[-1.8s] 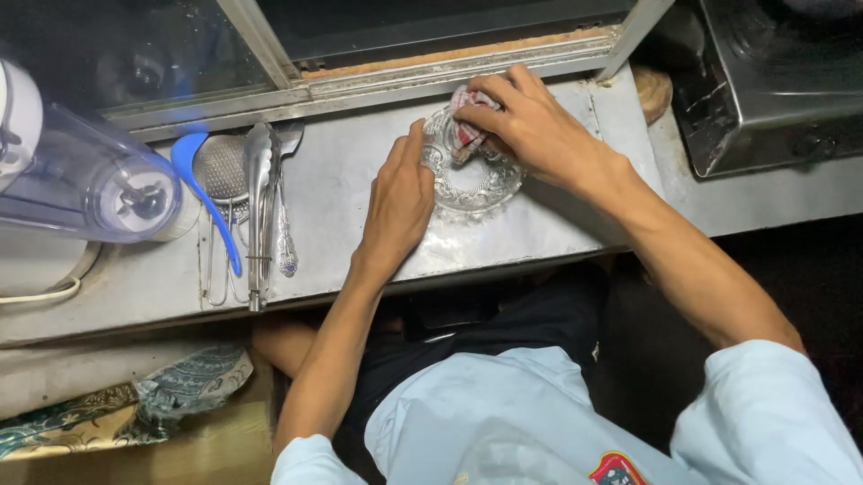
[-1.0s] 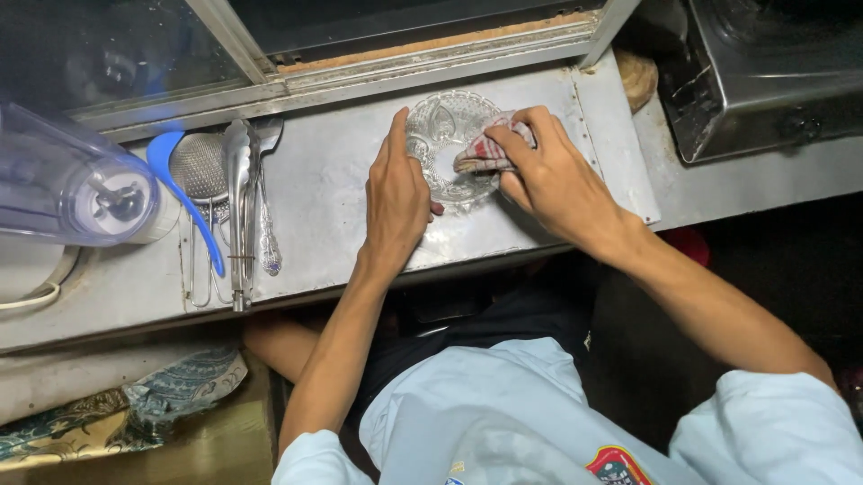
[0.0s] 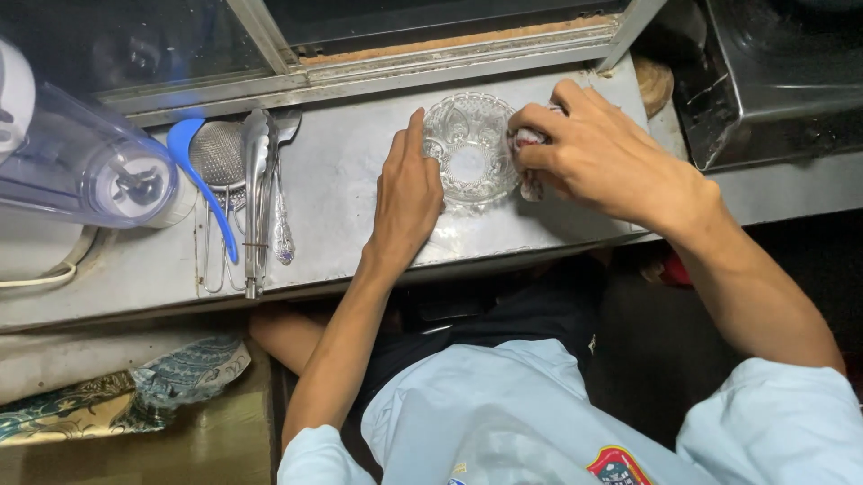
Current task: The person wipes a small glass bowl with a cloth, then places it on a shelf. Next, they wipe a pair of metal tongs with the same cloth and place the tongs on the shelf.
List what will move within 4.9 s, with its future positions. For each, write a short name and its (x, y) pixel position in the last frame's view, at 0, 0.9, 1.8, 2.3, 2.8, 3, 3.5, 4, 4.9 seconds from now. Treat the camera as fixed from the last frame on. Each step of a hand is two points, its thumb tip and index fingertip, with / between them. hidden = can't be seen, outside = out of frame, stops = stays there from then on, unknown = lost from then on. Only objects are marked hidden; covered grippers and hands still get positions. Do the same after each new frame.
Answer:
red and white checked cloth: (529, 154) (477, 192) (532, 140) (481, 150) (480, 150) (458, 153) (456, 164) (467, 175) (461, 169)
right hand: (535, 164)/(536, 169) (454, 204)/(451, 171) (520, 162)/(522, 104) (485, 162)/(469, 126) (486, 163)/(484, 145) (462, 156)/(464, 144) (463, 178)/(459, 160) (471, 190)/(473, 171) (473, 183)/(455, 159)

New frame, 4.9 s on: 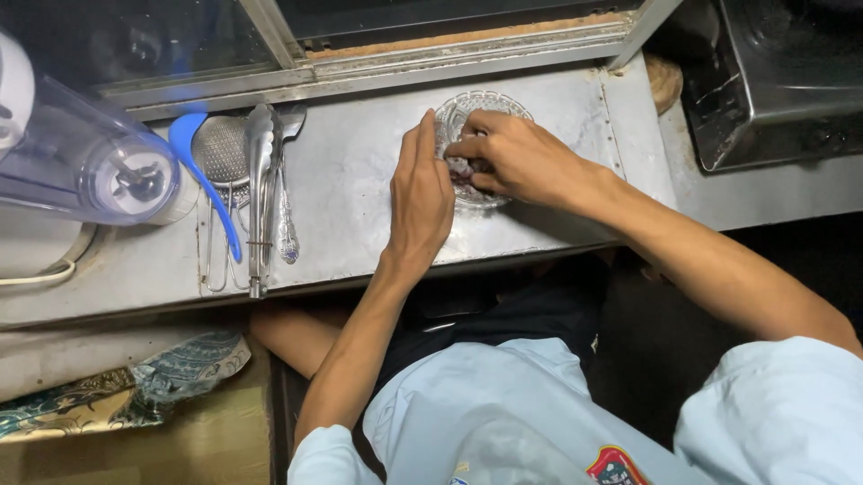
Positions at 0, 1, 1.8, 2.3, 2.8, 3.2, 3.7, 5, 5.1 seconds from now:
red and white checked cloth: (467, 168) (474, 176) (465, 153) (477, 176) (481, 139) (451, 131) (456, 131) (504, 190) (512, 174)
left hand: (430, 161)/(430, 111) (429, 161)/(433, 112) (440, 138)/(425, 101) (425, 145)/(430, 103) (428, 147)/(432, 106) (433, 141)/(425, 103) (435, 139)/(436, 106) (497, 228)/(467, 94) (502, 226)/(469, 94)
right hand: (478, 183)/(461, 159) (482, 192)/(469, 167) (465, 177)/(459, 165) (476, 188)/(456, 184) (500, 145)/(499, 143) (465, 152)/(455, 104) (463, 149)/(457, 115) (528, 178)/(490, 190) (525, 162)/(515, 185)

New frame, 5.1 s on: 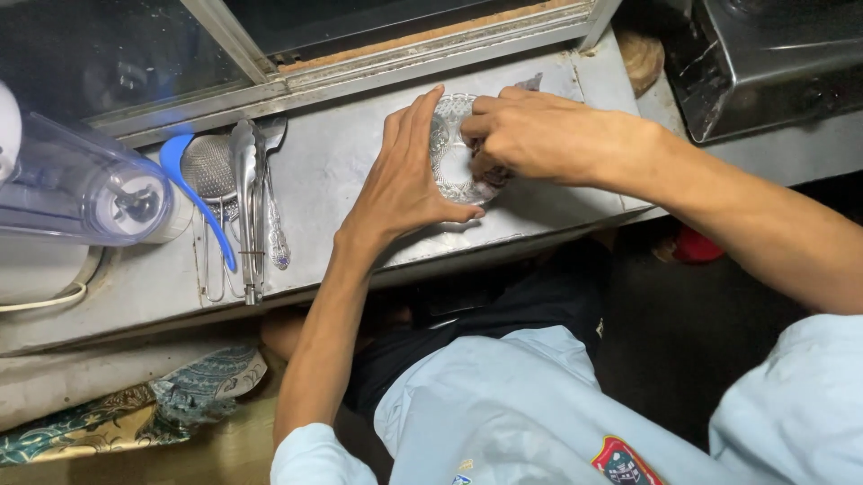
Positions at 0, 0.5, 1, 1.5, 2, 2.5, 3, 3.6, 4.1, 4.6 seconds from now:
red and white checked cloth: (491, 164) (476, 111) (491, 122) (496, 160) (450, 97) (490, 189) (499, 180) (458, 108) (440, 138) (469, 182)
left hand: (484, 217)/(438, 90) (491, 216)/(437, 89) (493, 215)/(434, 96) (498, 213)/(436, 96) (496, 211)/(426, 87) (495, 204)/(441, 93) (494, 210)/(438, 98) (494, 220)/(418, 91) (501, 210)/(413, 84) (496, 215)/(428, 92)
right hand: (502, 151)/(495, 176) (494, 105)/(473, 104) (495, 145)/(477, 112) (506, 186)/(492, 148) (450, 102)/(439, 93) (496, 204)/(479, 176) (503, 195)/(483, 169) (477, 109)/(449, 98) (437, 155)/(421, 129) (491, 182)/(441, 195)

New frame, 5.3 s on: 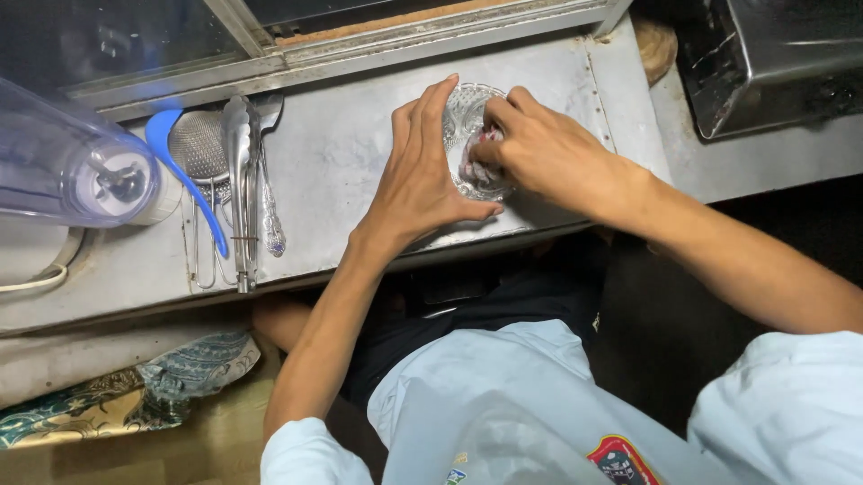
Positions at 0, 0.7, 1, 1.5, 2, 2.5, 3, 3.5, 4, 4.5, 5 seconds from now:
small patterned glass bowl: (477, 141) (488, 136) (490, 133) (487, 140) (472, 132) (475, 138) (472, 125) (473, 128) stops
red and white checked cloth: (483, 158) (484, 170) (475, 105) (465, 107) (455, 146) (488, 174) (488, 164) (503, 104) (455, 90) (500, 129) (501, 136)
left hand: (502, 213)/(452, 82) (508, 208)/(461, 80) (513, 204)/(456, 80) (510, 212)/(450, 88) (508, 197)/(434, 68) (493, 207)/(439, 78) (503, 182)/(430, 74) (497, 193)/(435, 72) (499, 194)/(433, 74) stops
right hand: (497, 158)/(482, 152) (493, 170)/(473, 168) (491, 120)/(464, 98) (483, 123)/(484, 95) (466, 149)/(427, 141) (518, 167)/(470, 181) (498, 187)/(485, 156) (520, 133)/(487, 99) (461, 98)/(439, 98) (509, 152)/(494, 119) (515, 161)/(492, 120)

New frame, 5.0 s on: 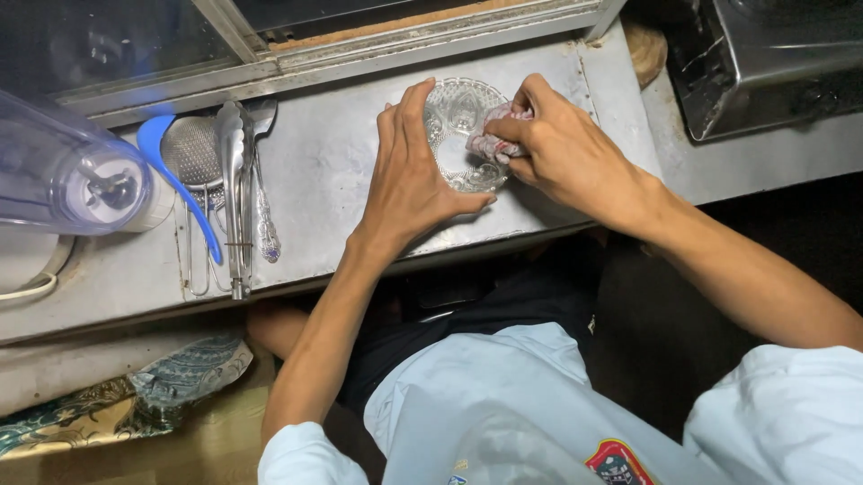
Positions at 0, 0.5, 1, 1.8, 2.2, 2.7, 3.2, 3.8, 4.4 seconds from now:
small patterned glass bowl: (468, 135) (463, 136) (464, 132) (473, 142) (466, 136) (466, 138) (451, 136) (448, 142) (451, 146)
red and white checked cloth: (496, 139) (440, 105) (461, 164) (470, 177) (467, 157) (460, 169) (446, 145) (457, 168) (457, 174)
left hand: (493, 201)/(428, 83) (491, 206)/(422, 74) (494, 202)/(418, 77) (492, 217)/(435, 87) (488, 211)/(430, 84) (481, 212)/(424, 87) (477, 210)/(397, 90) (468, 213)/(400, 90) (467, 215)/(402, 93)
right hand: (510, 163)/(487, 123) (455, 113)/(422, 108) (472, 169)/(431, 168) (484, 180)/(449, 177) (486, 155)/(473, 160) (469, 176)/(441, 180) (479, 155)/(437, 125) (471, 179)/(440, 168) (469, 183)/(437, 171)

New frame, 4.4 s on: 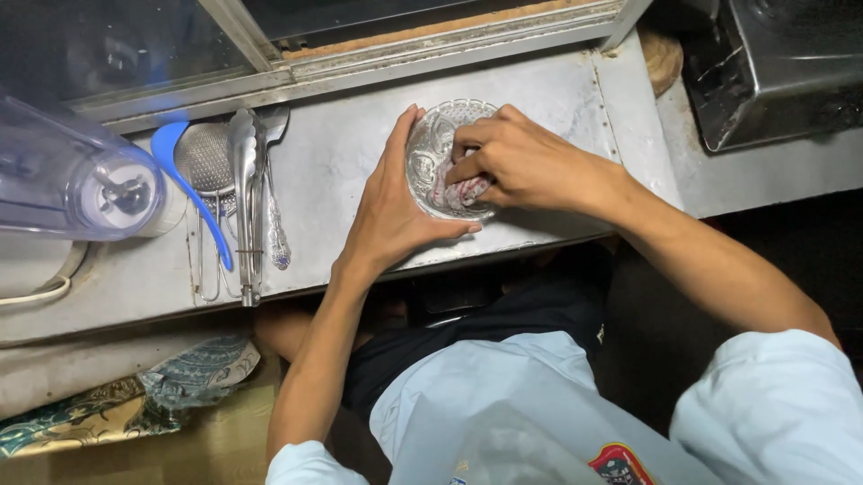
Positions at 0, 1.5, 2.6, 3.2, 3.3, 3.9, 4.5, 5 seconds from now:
red and white checked cloth: (467, 186) (445, 172) (473, 121) (509, 179) (497, 194) (504, 116) (488, 172) (470, 176)
right hand: (478, 195)/(446, 182) (463, 175)/(430, 171) (473, 139)/(451, 111) (509, 203)/(488, 178) (496, 219)/(477, 194) (496, 122)/(486, 102) (499, 193)/(470, 183) (481, 190)/(456, 177)

